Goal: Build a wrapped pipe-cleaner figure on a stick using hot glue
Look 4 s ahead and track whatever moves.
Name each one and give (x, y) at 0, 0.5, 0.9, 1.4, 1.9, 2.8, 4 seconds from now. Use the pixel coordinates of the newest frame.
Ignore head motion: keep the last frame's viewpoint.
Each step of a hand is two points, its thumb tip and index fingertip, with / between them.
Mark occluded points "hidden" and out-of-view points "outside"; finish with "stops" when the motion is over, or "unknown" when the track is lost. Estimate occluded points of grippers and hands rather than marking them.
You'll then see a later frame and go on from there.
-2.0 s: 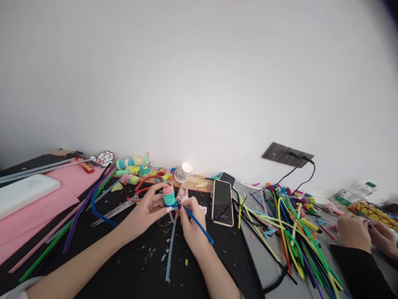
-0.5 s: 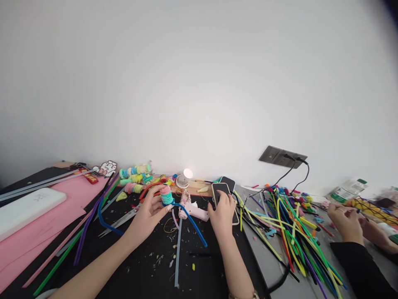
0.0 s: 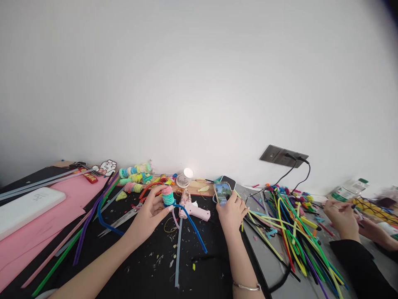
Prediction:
pink and teal pipe-cleaner figure with blue tail: (168, 197) (167, 195) (170, 198) (174, 202) (174, 202) (171, 200) (160, 190)
left hand: (172, 203)/(167, 188) (171, 203)/(166, 186) (174, 207)/(171, 190) (177, 213)/(174, 193) (178, 214)/(174, 192) (173, 208)/(172, 192) (164, 194)/(157, 180)
right hand: (223, 204)/(233, 192) (202, 203)/(202, 198) (186, 210)/(186, 217) (188, 209)/(187, 218) (187, 208)/(186, 217) (181, 219)/(177, 223) (189, 210)/(185, 206)

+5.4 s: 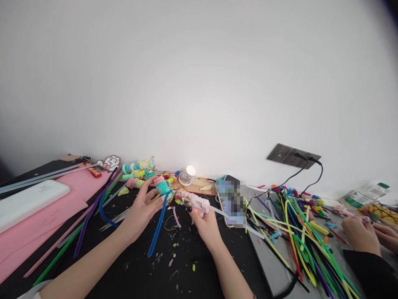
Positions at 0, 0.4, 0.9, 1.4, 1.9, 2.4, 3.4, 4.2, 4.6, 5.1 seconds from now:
pink and teal pipe-cleaner figure with blue tail: (162, 187) (162, 186) (162, 187) (162, 187) (162, 187) (162, 187) (162, 187) (162, 187) (171, 196) (175, 202)
left hand: (165, 192)/(158, 175) (165, 192)/(158, 175) (165, 192)/(158, 175) (166, 191)/(159, 175) (166, 192)/(159, 175) (166, 192)/(159, 175) (166, 192)/(158, 174) (167, 192)/(159, 176) (173, 204)/(170, 187) (178, 209)/(175, 188)

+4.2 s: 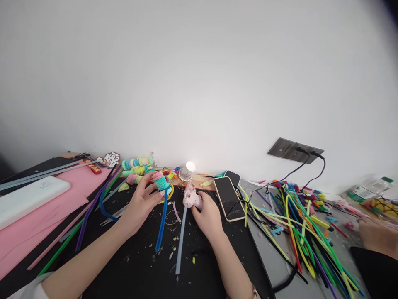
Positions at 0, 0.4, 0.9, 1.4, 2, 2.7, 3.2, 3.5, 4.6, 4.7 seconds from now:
pink and teal pipe-cleaner figure with blue tail: (161, 182) (170, 191) (174, 196) (175, 198) (177, 198) (176, 197) (175, 198) stops
left hand: (165, 187)/(158, 172) (172, 199)/(169, 182) (177, 203)/(174, 184) (176, 205)/(172, 180) (176, 204)/(175, 180) (176, 204)/(176, 181) (179, 209)/(174, 182) (179, 208)/(174, 180) (179, 206)/(175, 186) (178, 206)/(175, 185)
right hand: (196, 206)/(196, 194) (175, 218)/(180, 212) (189, 200)/(188, 211) (186, 201)/(186, 210) (185, 201)/(184, 210) (183, 202)/(183, 212) (181, 203)/(183, 211) (182, 202)/(185, 209) (182, 206)/(183, 212) (182, 207)/(183, 213)

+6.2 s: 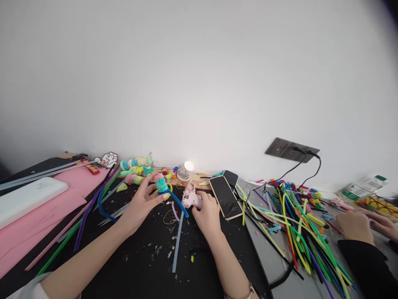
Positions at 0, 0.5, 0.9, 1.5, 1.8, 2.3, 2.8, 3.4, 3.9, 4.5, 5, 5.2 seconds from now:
pink and teal pipe-cleaner figure with blue tail: (161, 184) (167, 190) (171, 190) (181, 194) (188, 190) (191, 188) (190, 189) stops
left hand: (169, 190)/(159, 171) (173, 199)/(167, 178) (175, 203)/(169, 177) (179, 215)/(177, 181) (172, 198)/(169, 177) (167, 191)/(165, 195) (165, 188)/(165, 197) (170, 197)/(162, 206) (168, 190)/(165, 201) (170, 195)/(166, 203) (170, 194)/(172, 197) (169, 193)/(172, 197)
right hand: (198, 207)/(196, 194) (180, 213)/(181, 198) (179, 211)/(182, 201) (183, 206)/(183, 209) (189, 201)/(191, 203) (192, 199)/(193, 200) (191, 200)/(193, 203) stops

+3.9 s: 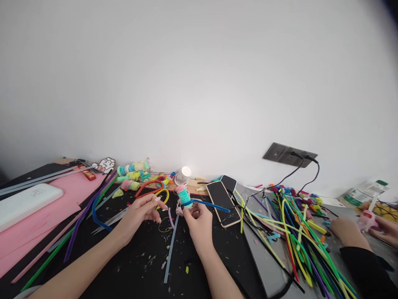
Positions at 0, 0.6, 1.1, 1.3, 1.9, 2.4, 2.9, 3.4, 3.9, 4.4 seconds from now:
left hand: (162, 197)/(160, 208) (165, 202)/(161, 210) (164, 200)/(167, 203) (164, 199)/(167, 203) (162, 198)/(167, 200) (165, 205)/(155, 216) (166, 201)/(168, 202) (161, 196)/(151, 214) (166, 204)/(160, 212) (161, 195)/(169, 198)

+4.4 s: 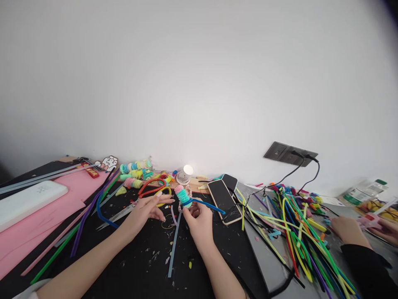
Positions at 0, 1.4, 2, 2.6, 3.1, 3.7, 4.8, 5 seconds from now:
pink and teal pipe-cleaner figure with blue tail: (183, 196) (170, 200) (169, 200) (169, 200) (169, 199) (164, 191) (161, 188) (161, 188)
left hand: (165, 193)/(172, 196) (175, 210)/(171, 191) (175, 208)/(173, 190) (174, 210)/(172, 191) (173, 208)/(173, 188) (169, 198)/(164, 177) (164, 192)/(158, 175) (164, 191)/(158, 174)
right hand: (185, 208)/(187, 208) (184, 209)/(183, 217) (184, 210)/(182, 220) (183, 211)/(182, 219) (182, 212)/(180, 220) (194, 208)/(190, 199) (183, 208)/(180, 198) (183, 209)/(179, 198)

